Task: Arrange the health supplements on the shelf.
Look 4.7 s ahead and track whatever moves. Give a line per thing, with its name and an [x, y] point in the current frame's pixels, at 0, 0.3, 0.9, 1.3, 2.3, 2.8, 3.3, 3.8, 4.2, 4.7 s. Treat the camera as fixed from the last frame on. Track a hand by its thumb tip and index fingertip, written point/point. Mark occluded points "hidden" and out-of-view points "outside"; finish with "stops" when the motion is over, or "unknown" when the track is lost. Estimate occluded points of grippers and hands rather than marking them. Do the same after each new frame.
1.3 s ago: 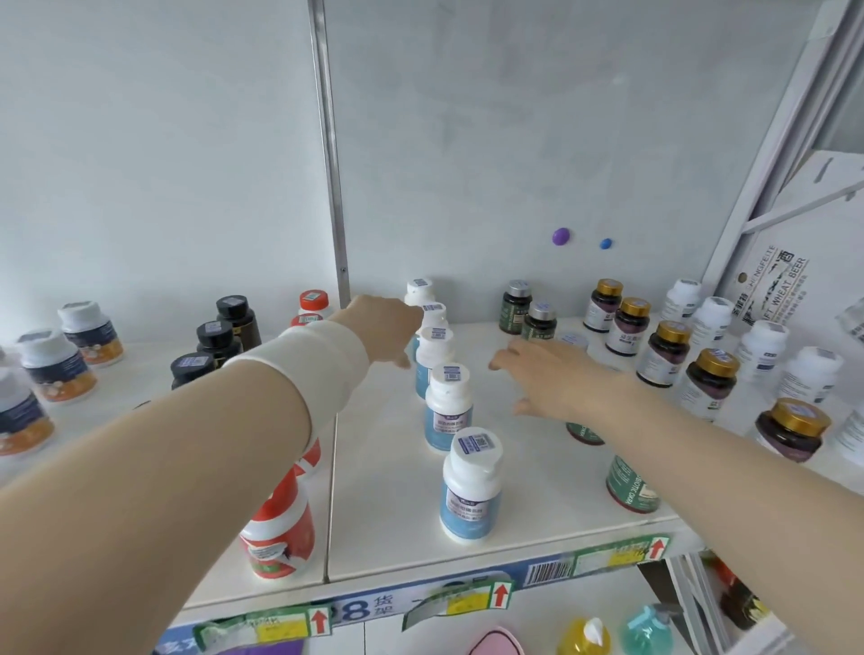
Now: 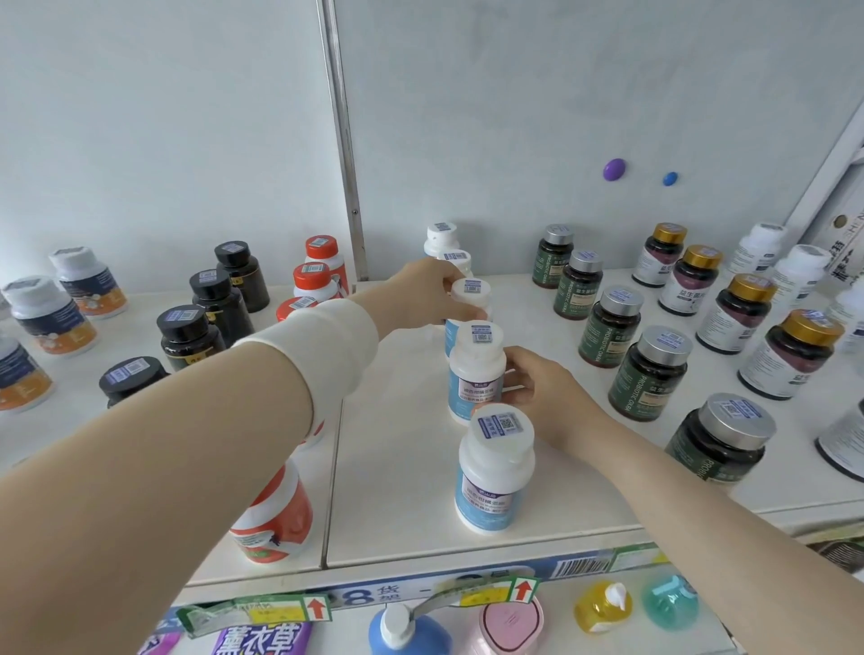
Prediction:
red-capped bottle with red label: [297, 312] [297, 312] [297, 312] [297, 312] [304, 330] [304, 333] [285, 337] [264, 343] stops
black bottle with gold-trimmed label: [134, 382] [134, 382] [134, 382] [134, 382] [134, 382] [134, 382] [134, 382] [134, 382] [134, 382] [145, 405]
left hand: [487, 315]/[473, 294] [489, 312]/[471, 289] [325, 272]/[333, 241] [249, 317]/[262, 279] [317, 332]/[318, 305] [317, 333]/[319, 301] [285, 321]/[291, 284] [66, 314]/[108, 273] [131, 336]/[153, 296] [202, 339]/[209, 308]
right hand: [470, 401]/[480, 365] [472, 405]/[478, 365] [443, 299]/[446, 243] [303, 374]/[314, 309] [268, 407]/[296, 359] [272, 410]/[298, 362] [264, 376]/[302, 323] [188, 356]/[205, 284] [109, 401]/[169, 321] [119, 416]/[179, 360]

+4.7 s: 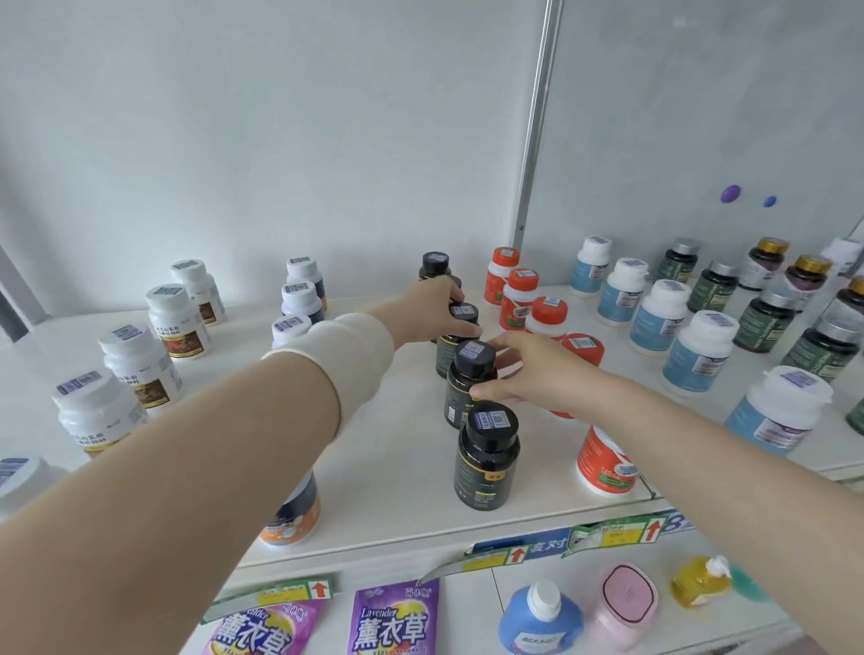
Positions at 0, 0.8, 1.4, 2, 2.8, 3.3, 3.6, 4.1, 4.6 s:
white bottle with navy and orange label: [290, 332] [290, 332] [290, 332] [290, 332] [282, 351] [285, 351] [281, 360] stops
left hand: [481, 329]/[460, 306] [471, 333]/[457, 322] [377, 282]/[373, 254] [269, 336]/[276, 302] [298, 349]/[288, 335] [294, 348]/[291, 305] [171, 297]/[187, 265] [58, 340]/[90, 304] [135, 356]/[146, 327]
right hand: [465, 388]/[472, 346] [463, 388]/[462, 350] [450, 316]/[458, 275] [308, 378]/[328, 333] [281, 426]/[285, 382] [279, 412]/[302, 357] [229, 332]/[257, 281] [159, 367]/[171, 315] [65, 439]/[113, 380]

